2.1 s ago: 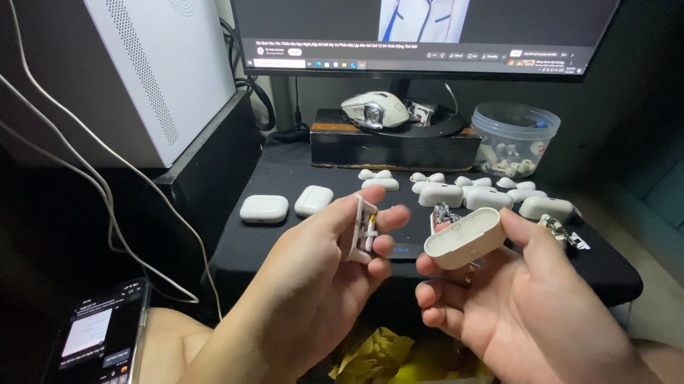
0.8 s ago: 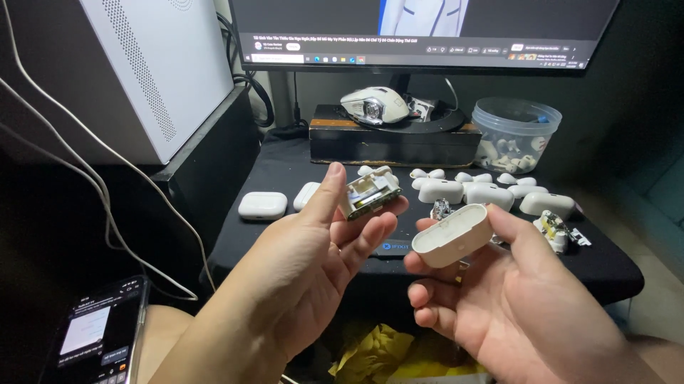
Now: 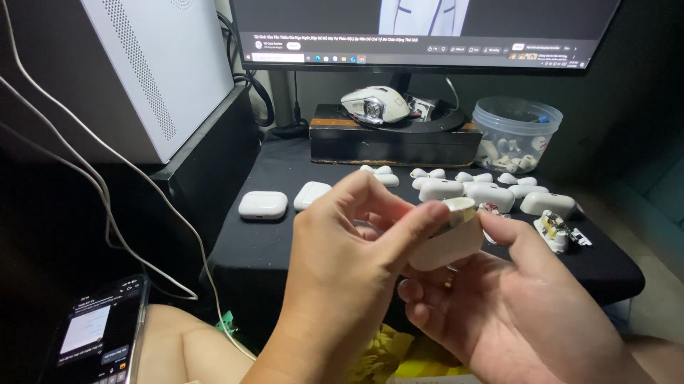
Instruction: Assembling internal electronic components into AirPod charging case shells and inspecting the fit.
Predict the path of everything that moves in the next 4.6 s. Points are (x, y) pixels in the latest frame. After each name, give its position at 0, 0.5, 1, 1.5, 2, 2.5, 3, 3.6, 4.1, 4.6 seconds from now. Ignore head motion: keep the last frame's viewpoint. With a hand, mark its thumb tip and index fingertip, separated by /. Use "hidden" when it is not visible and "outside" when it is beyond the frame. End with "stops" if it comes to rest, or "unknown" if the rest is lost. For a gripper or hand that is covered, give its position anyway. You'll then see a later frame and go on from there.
white charging case shell: (447, 245) (473, 260) (483, 248) (479, 253) (480, 247) (482, 251) (477, 211) (461, 233) (457, 241) (464, 239)
case insert with electronics: (453, 213) (474, 234) (479, 227) (473, 234) (474, 228) (483, 227) (475, 180) (455, 206) (457, 207) (466, 204)
small metal hinge: (395, 209) (395, 209) (395, 209) hidden hidden hidden hidden (419, 208) (449, 206) (456, 209)
left hand: (444, 207)/(409, 231) (463, 236)/(427, 249) (396, 195)/(388, 193) (386, 212)/(399, 213) (392, 186)/(389, 185) (463, 230)/(454, 240) (453, 182)/(440, 204) (425, 192)/(430, 206) (440, 202)/(449, 206) (449, 210)/(459, 207)
right hand: (469, 211)/(396, 224) (484, 215)/(423, 223) (513, 210)/(440, 212) (504, 212)/(435, 213) (506, 207)/(437, 209) (495, 208)/(434, 220) (493, 169)/(438, 176) (467, 189)/(408, 204) (465, 192)/(413, 206) (468, 194)/(436, 212)

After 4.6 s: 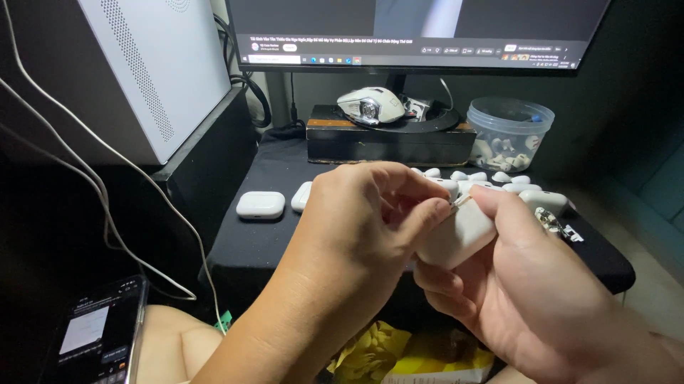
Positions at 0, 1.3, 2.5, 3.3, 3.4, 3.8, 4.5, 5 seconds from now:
white charging case shell: (460, 235) (495, 238) (496, 266) (499, 241) (500, 234) (478, 241) (475, 246) (479, 257)
case insert with electronics: (462, 201) hidden (492, 256) (507, 238) (508, 231) hidden hidden hidden
small metal hinge: (452, 206) hidden hidden (526, 237) (525, 229) (506, 232) (498, 242) (497, 240)
white double-domed lid liner: (380, 168) (380, 168) hidden (393, 167) (432, 160) (491, 216) (483, 231) (479, 233)
white case lid: (385, 178) (385, 178) (392, 210) (387, 216) hidden hidden hidden (396, 214)
left hand: (445, 206)/(455, 203) (484, 225)/(482, 220) (394, 204)/(373, 206) (387, 184)/(381, 171) (422, 183)/(416, 170) (513, 235)/(488, 235) (500, 274)/(491, 203) (399, 212)/(379, 220)
right hand: (464, 192)/(432, 209) (513, 178)/(482, 207) (480, 224)/(458, 226) (527, 198)/(477, 191) (537, 192)/(482, 187) (524, 200)/(468, 192) (491, 209)/(441, 201) (496, 211)/(457, 191)

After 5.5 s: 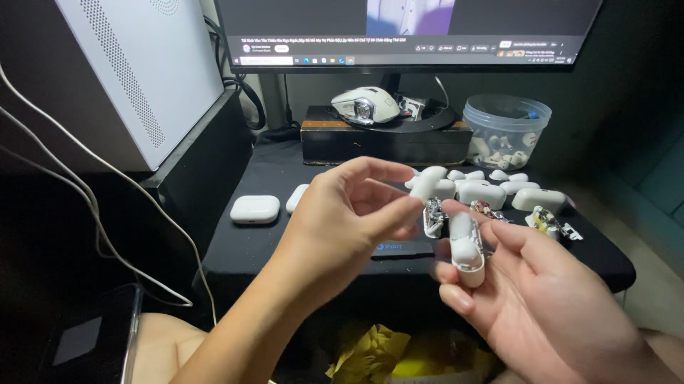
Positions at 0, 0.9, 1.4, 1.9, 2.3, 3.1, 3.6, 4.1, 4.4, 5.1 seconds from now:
white charging case shell: (468, 262) (468, 275) (470, 272) (468, 274) (478, 248) (476, 260) (468, 250) (468, 237) (458, 244) (455, 244)
case insert with electronics: hidden hidden hidden hidden hidden hidden hidden (452, 231) (441, 240) (430, 240)
small metal hinge: (483, 246) hidden hidden hidden hidden hidden hidden hidden hidden (418, 235)
white case lid: (426, 186) (434, 230) (443, 247) (438, 246) (452, 239) (445, 252) (429, 246) (424, 221) (413, 222) (407, 240)
left hand: (420, 201)/(418, 183) (473, 231)/(472, 221) (470, 284)/(435, 175) (459, 291)/(431, 177) (464, 291)/(453, 196) (464, 280)/(444, 211) (444, 267)/(441, 222) (423, 225)/(436, 247) (420, 218)/(433, 222) (416, 190)/(412, 220)
right hand: (487, 222)/(438, 203) (466, 208)/(407, 194) (468, 231)/(424, 196) (470, 237)/(442, 203) (423, 240)/(402, 208) (459, 233)/(421, 210) (449, 232)/(410, 211) (460, 213)/(415, 241) (457, 224)/(427, 241) (466, 200)/(418, 213)

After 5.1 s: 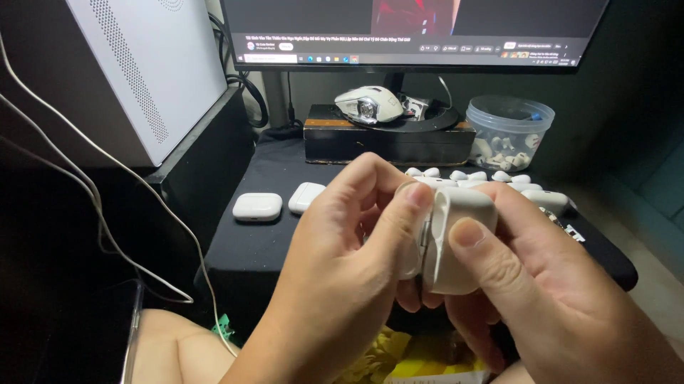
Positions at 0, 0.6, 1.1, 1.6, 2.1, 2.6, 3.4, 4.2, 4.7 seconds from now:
white charging case shell: (462, 241) (484, 227) (481, 235) (465, 244) (464, 246) (456, 232) hidden (352, 183) (352, 183)
case insert with electronics: (437, 237) (470, 216) (463, 227) (444, 235) (439, 237) hidden hidden hidden hidden
small metal hinge: (425, 233) (455, 214) (451, 228) (435, 235) (430, 236) hidden hidden hidden hidden
white double-domed lid liner: hidden (439, 209) (436, 229) (419, 228) (413, 228) hidden hidden hidden hidden
white case lid: (415, 237) (434, 207) (432, 229) (415, 229) (411, 229) (430, 226) hidden (345, 178) (345, 178)
white charging case shell: (437, 188) (437, 188) (437, 188) (437, 188) (437, 188) (437, 188) (437, 188) (498, 186) (501, 212)
left hand: (425, 187)/(420, 217) (404, 192)/(441, 196) (425, 227)/(442, 223) (442, 253)/(431, 306) (441, 257)/(434, 300) (456, 246)/(430, 249) (363, 169)/(375, 165) (465, 212)/(472, 192) (486, 213)/(488, 212)
right hand: (473, 198)/(424, 212) (499, 185)/(441, 210) (489, 192)/(448, 257) (459, 205)/(434, 256) (458, 222)/(438, 264) (458, 220)/(455, 238) (459, 254)/(444, 254) (524, 177)/(468, 190) (525, 188)/(451, 197)

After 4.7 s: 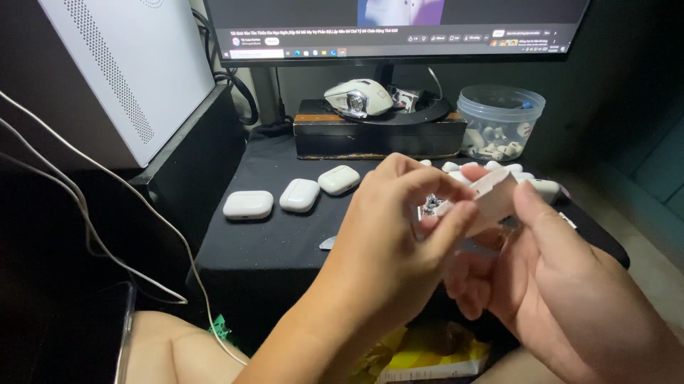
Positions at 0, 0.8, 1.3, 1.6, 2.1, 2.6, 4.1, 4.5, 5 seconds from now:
white charging case shell: (486, 203) (521, 223) (501, 220) (496, 219) (493, 217) (489, 219) (492, 274) stops
case insert with electronics: (430, 206) (423, 201) (405, 182) (410, 165) (402, 184) (389, 216) (478, 250) (486, 246) (487, 252)
left hand: (471, 204)/(473, 204) (436, 227)/(430, 187) (421, 197)/(410, 158) (403, 173)/(413, 154) (383, 150)/(446, 168) (388, 173)/(430, 201) (502, 266)/(473, 260) (487, 204)/(471, 223) (444, 206)/(439, 207)
right hand: (511, 178)/(438, 189) (574, 199)/(482, 210) (550, 193)/(466, 205) (547, 193)/(464, 206) (535, 187)/(457, 186) (544, 189)/(455, 206) (501, 240)/(444, 269) (519, 223)/(451, 233) (523, 226)/(455, 250)

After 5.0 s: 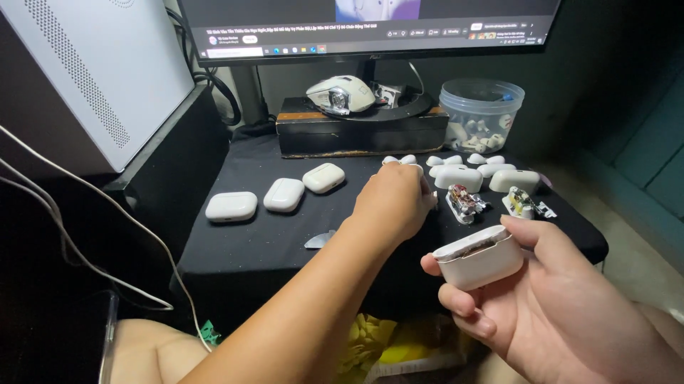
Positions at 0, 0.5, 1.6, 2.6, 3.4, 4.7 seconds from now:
case insert with electronics: (471, 244) (477, 234) (477, 230) (459, 228) (470, 223) (468, 247)
small metal hinge: hidden (415, 170) (446, 230) (446, 213) (452, 217) (458, 235)
left hand: (430, 200)/(426, 202) (434, 179)/(434, 175) (456, 243)/(445, 230) (436, 211)/(437, 204) (454, 218)/(450, 217) (458, 224)/(449, 238)
right hand: (506, 217)/(441, 243) (509, 208)/(459, 215) (485, 207)/(434, 208) (482, 205)/(433, 216) (467, 211)/(427, 223) (496, 179)/(444, 238)

